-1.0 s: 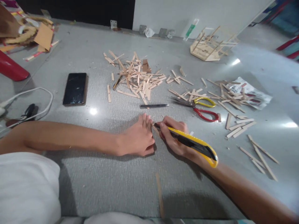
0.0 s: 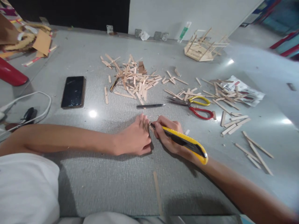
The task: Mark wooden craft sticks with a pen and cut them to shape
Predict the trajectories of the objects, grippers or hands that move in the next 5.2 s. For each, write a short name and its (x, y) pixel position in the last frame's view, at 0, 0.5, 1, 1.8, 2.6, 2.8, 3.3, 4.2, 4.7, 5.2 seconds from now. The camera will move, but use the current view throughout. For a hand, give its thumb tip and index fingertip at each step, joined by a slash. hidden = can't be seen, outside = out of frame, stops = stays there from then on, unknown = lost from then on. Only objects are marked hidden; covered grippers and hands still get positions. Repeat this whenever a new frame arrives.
yellow and black utility knife: (181, 139) (188, 138) (183, 135) (180, 140) (181, 136) (181, 137) (182, 136) (182, 136) (183, 136) (179, 139)

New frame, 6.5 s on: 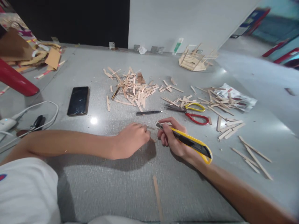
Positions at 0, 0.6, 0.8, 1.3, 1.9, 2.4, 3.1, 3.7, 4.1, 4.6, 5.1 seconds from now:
yellow and black utility knife: (187, 140) (187, 138) (186, 138) (186, 139) (186, 139) (186, 151) (186, 153) (184, 149) (179, 150) (179, 150) (182, 149)
wooden craft stick: (152, 129) (167, 120) (175, 117) (182, 127) (180, 128) (157, 134) (156, 133) (157, 131) (154, 133) stops
left hand: (137, 138)/(141, 142) (161, 122)/(159, 124) (167, 120)/(166, 123) (170, 131)/(167, 130) (167, 130)/(166, 132) (156, 132)/(154, 136) (156, 124)/(151, 128) (153, 128)/(155, 132) (145, 133)/(145, 133) (148, 132)/(146, 132) (147, 121)/(147, 123)
right hand: (162, 123)/(159, 125) (162, 121)/(159, 121) (162, 121)/(159, 123) (162, 123)/(160, 123) (163, 122)/(158, 123) (160, 132)/(160, 140) (161, 131)/(164, 141) (161, 130)/(164, 140) (156, 134)/(160, 141) (156, 132)/(160, 140) (158, 130)/(161, 139)

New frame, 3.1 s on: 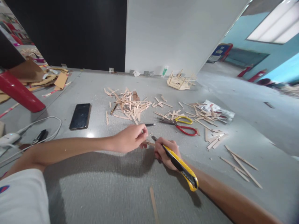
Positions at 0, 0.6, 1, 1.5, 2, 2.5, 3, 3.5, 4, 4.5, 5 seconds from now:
yellow and black utility knife: (177, 162) (175, 159) (171, 160) (171, 160) (174, 158) (176, 157) (169, 159) (170, 159) (169, 158) (179, 148) (186, 146)
wooden craft stick: (150, 144) (151, 142) (149, 145) (149, 144) (149, 143) (150, 140) (147, 143) (142, 144) (141, 143) (150, 136) (163, 133)
left hand: (150, 136)/(145, 139) (147, 140)/(149, 144) (141, 145)/(141, 145) (143, 143)/(142, 144) (142, 133)/(142, 135) (147, 136)/(149, 138) (141, 143)/(141, 146) (139, 127)/(139, 130) (137, 125)/(144, 124) (144, 136)/(142, 141) (150, 135)/(150, 142)
right hand: (154, 142)/(158, 152) (154, 141)/(158, 151) (151, 145)/(154, 152) (150, 144)/(154, 151) (152, 141)/(156, 150) (154, 139)/(158, 148) (149, 144)/(153, 151) (150, 143)/(154, 151) (150, 143)/(154, 151) (157, 132)/(156, 139) (162, 130)/(163, 130)

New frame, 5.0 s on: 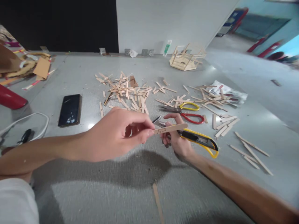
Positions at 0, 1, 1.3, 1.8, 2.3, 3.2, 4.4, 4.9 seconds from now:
yellow and black utility knife: (194, 138) (180, 144) (179, 143) (180, 139) (177, 138) (173, 143) (180, 143) (190, 140)
wooden craft stick: (169, 129) (147, 141) (143, 140) (146, 135) (147, 136) (147, 137) (149, 138) (163, 122)
left hand: (151, 132)/(151, 140) (140, 139)/(139, 144) (137, 135)/(137, 137) (140, 153)/(146, 140) (141, 154)/(147, 139) (145, 153)/(146, 134) (144, 150)/(143, 135) (152, 130)/(149, 137)
right hand: (165, 121)/(165, 120) (151, 135)/(153, 138) (151, 134)/(152, 141) (153, 131)/(158, 141) (152, 130)/(157, 140) (147, 132)/(158, 143) (154, 131)/(156, 138) (161, 122)/(159, 127)

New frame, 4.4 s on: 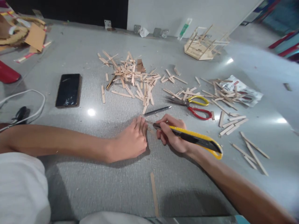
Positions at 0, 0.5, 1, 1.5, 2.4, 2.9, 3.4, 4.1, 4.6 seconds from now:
yellow and black utility knife: (191, 137) (207, 136) (207, 137) (212, 141) (206, 140) (141, 150) stops
wooden craft stick: (150, 129) (172, 113) (179, 109) (188, 129) (192, 138) (157, 106) (157, 103) (158, 61) (169, 76)
scissors with red and yellow handles: (190, 105) (190, 105) (190, 105) (190, 105) (190, 105) (190, 105) (188, 104) (203, 93) (166, 149)
left hand: (144, 139)/(145, 125) (160, 120)/(155, 127) (168, 118)/(168, 124) (163, 126)/(175, 136) (162, 140)/(175, 153) (151, 100)/(152, 106) (147, 110)/(141, 111) (155, 73)/(145, 86) (154, 87)/(149, 103)
right hand: (158, 122)/(159, 129) (168, 113)/(164, 118) (165, 113)/(162, 119) (163, 114)/(161, 120) (161, 117)/(160, 122) (160, 120)/(149, 111) (200, 111)/(189, 106) (176, 97)/(178, 103) (149, 167)/(140, 138)

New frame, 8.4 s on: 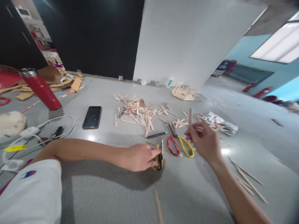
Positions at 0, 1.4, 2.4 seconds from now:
wooden craft stick: (151, 144) (154, 146) (153, 137)
black pen: (156, 135) (152, 130) (142, 125)

